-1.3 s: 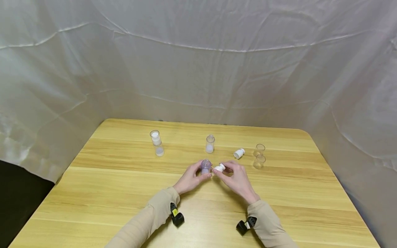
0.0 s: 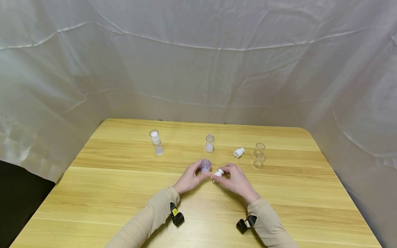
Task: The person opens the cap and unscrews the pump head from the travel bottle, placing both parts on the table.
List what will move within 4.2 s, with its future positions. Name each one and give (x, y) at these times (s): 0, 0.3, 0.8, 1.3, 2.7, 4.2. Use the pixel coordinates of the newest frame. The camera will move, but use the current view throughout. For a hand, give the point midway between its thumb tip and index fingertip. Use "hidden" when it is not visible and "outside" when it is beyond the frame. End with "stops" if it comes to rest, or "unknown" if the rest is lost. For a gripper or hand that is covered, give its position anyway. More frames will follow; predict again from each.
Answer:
white pump head: (218, 174) (218, 174) (218, 174) (218, 174) (218, 177) (237, 163)
right hand: (215, 176) (215, 176) (215, 174) (216, 174) (216, 176) (236, 166)

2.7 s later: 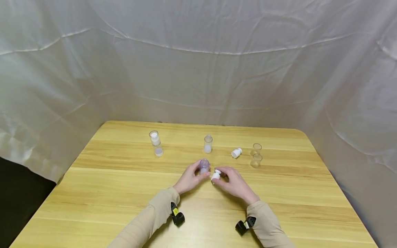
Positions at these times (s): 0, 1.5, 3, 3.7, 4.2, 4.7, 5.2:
white pump head: (216, 176) (234, 162) (230, 160) stops
clear travel bottle body: (204, 167) (205, 167) (209, 153) stops
left hand: (211, 168) (211, 168) (215, 155) (207, 155) (159, 136) (159, 143) (162, 146)
right hand: (214, 175) (234, 166) (235, 168) (235, 170) (235, 168) (231, 167) (228, 168)

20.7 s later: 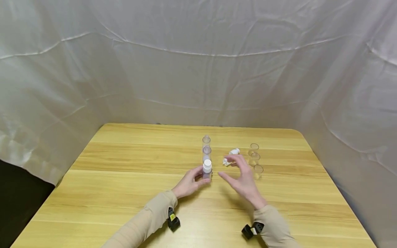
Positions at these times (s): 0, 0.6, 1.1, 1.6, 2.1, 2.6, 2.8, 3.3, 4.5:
right hand: (224, 166) (207, 166) stops

